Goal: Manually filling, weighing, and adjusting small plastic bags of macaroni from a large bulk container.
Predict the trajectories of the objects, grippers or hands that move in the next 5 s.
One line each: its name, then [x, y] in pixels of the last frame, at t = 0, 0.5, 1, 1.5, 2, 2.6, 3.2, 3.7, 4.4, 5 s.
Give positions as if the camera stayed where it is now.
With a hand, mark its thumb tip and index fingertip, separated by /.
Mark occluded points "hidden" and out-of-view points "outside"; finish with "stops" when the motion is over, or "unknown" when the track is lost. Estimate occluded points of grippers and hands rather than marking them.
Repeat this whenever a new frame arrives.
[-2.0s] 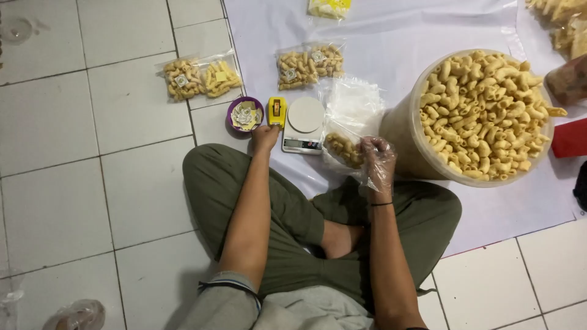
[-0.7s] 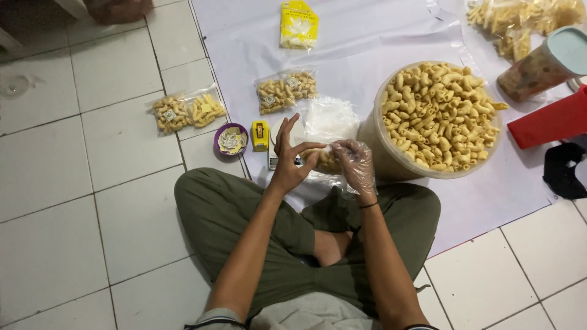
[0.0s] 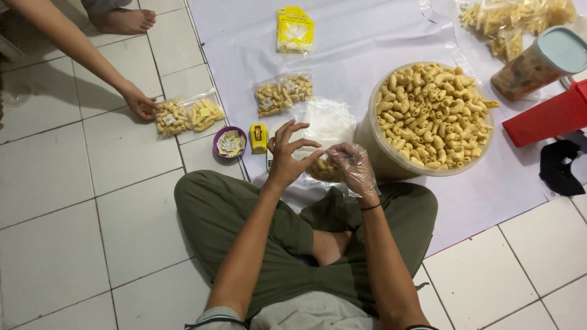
clear bag of macaroni with a label: [323, 168] [321, 167] [319, 168] [307, 174] [304, 173] [276, 150] [239, 102] [233, 107] stops
left hand: [325, 151]/[320, 146] [324, 151]/[311, 151] [318, 153]/[316, 150] [313, 158]/[310, 154] [311, 158]/[308, 153] [268, 152]/[251, 143] [225, 140]/[227, 137] [258, 147]/[259, 143] [313, 161]/[316, 145] [324, 154]/[324, 154]
right hand: [328, 153]/[326, 152] [327, 152]/[326, 152] [324, 152]/[323, 153] [317, 150]/[317, 152] [318, 145]/[321, 145] [275, 161]/[283, 154] [239, 106]/[260, 100] [317, 144]/[321, 137] [318, 150]/[323, 144] [328, 157]/[326, 147]

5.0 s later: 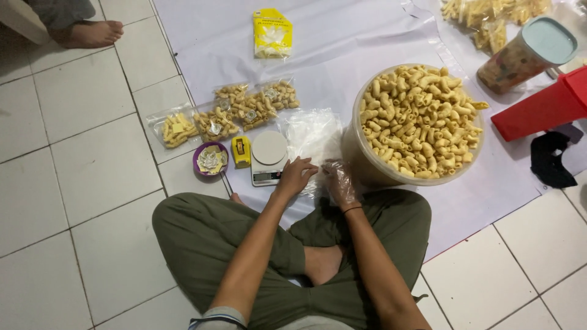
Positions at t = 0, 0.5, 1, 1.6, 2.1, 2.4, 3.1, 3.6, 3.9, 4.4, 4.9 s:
small clear plastic bag: [312, 170] [315, 164] [309, 160] [321, 170] [327, 174] [328, 175] [334, 175] [338, 176] [339, 175] [344, 174] [344, 172]
left hand: [317, 169]/[318, 169] [308, 150]/[304, 151] [294, 143]/[292, 144] [321, 158]/[314, 149] [320, 158]/[320, 154] [316, 158]/[317, 154] [335, 152]/[329, 155] [331, 153]/[340, 153] [336, 154]/[343, 146] [344, 162]/[349, 143] [340, 159]/[346, 143]
right hand: [322, 173]/[320, 163] [325, 165]/[337, 146] [320, 174]/[322, 171] [327, 151]/[329, 144] [342, 159]/[348, 164] [341, 168]/[350, 153] [394, 144]/[394, 130] [410, 138]/[401, 134] [389, 136]/[390, 126] [347, 146]/[349, 139] [398, 139]/[408, 123]

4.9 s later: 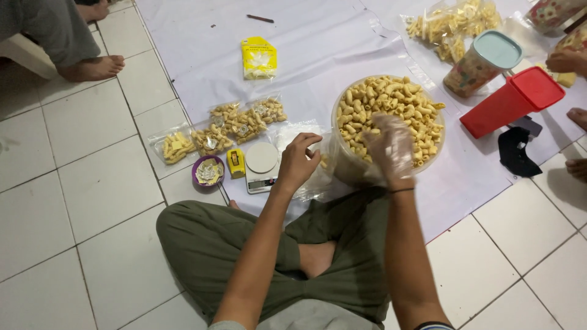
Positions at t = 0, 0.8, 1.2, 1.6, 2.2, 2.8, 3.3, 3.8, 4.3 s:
right hand: [366, 133]/[373, 119] [392, 115]/[385, 114] [406, 114]/[396, 114] [322, 138]/[320, 126] [320, 151]/[318, 135] [383, 147]/[392, 129] [387, 128]/[384, 133] [338, 139]/[338, 119] [321, 151]/[322, 131]

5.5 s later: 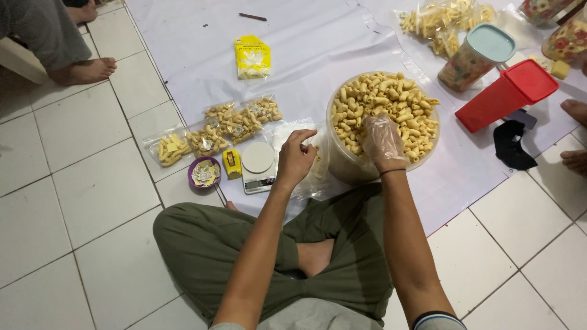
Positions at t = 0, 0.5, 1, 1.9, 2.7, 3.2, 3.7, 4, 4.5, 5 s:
right hand: [367, 134]/[363, 128] [363, 131]/[363, 128] [355, 119]/[358, 116] [328, 136]/[327, 120] [362, 141]/[364, 132] [366, 129]/[366, 124] [318, 139]/[318, 130] [317, 147]/[316, 130] [379, 148]/[383, 139] [379, 146]/[375, 146]

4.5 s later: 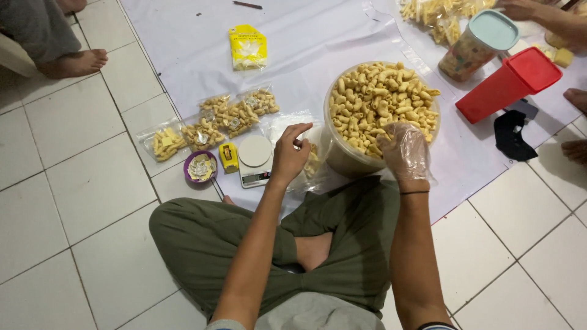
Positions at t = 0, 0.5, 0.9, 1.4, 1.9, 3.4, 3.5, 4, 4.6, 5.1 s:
small clear plastic bag: [312, 158] [315, 158] [318, 161] [290, 152] [276, 160] [242, 154] [242, 154] [252, 140] [249, 147] [248, 147]
left hand: [305, 143]/[312, 125] [308, 143]/[314, 124] [311, 143]/[318, 125] [281, 142]/[284, 122] [206, 165]/[203, 159] [217, 163]/[215, 156] [220, 163]/[217, 155] [232, 161]/[230, 145] [248, 149]/[248, 137] [238, 144]/[240, 133]
right hand: [379, 140]/[384, 131] [380, 138]/[376, 138] [344, 128]/[339, 116] [295, 163]/[301, 140] [278, 144]/[283, 148] [277, 149]/[286, 143] [274, 145]/[278, 142] [262, 132]/[261, 136] [261, 158]/[254, 149] [267, 155]/[258, 142]

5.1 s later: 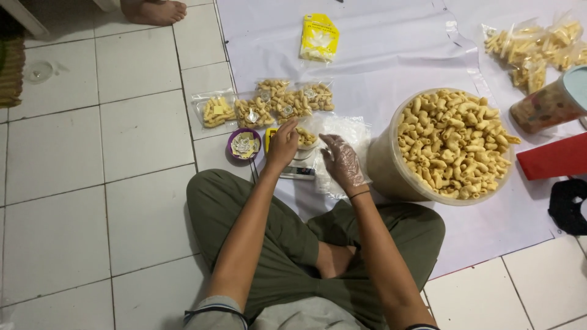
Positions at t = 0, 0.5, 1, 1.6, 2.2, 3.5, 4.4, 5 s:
left hand: [295, 132]/[298, 121] [297, 137]/[299, 125] [296, 134]/[301, 124] [298, 134]/[303, 124] [301, 140]/[300, 131] [294, 142]/[299, 135] [297, 149]/[304, 139] [313, 150]/[316, 138]
right hand: [321, 149]/[316, 135] [337, 147]/[332, 128] [411, 144]/[419, 133] [412, 154]/[421, 142] [408, 154]/[414, 139] [321, 147]/[316, 141] [325, 157]/[320, 141] [335, 153]/[325, 138]

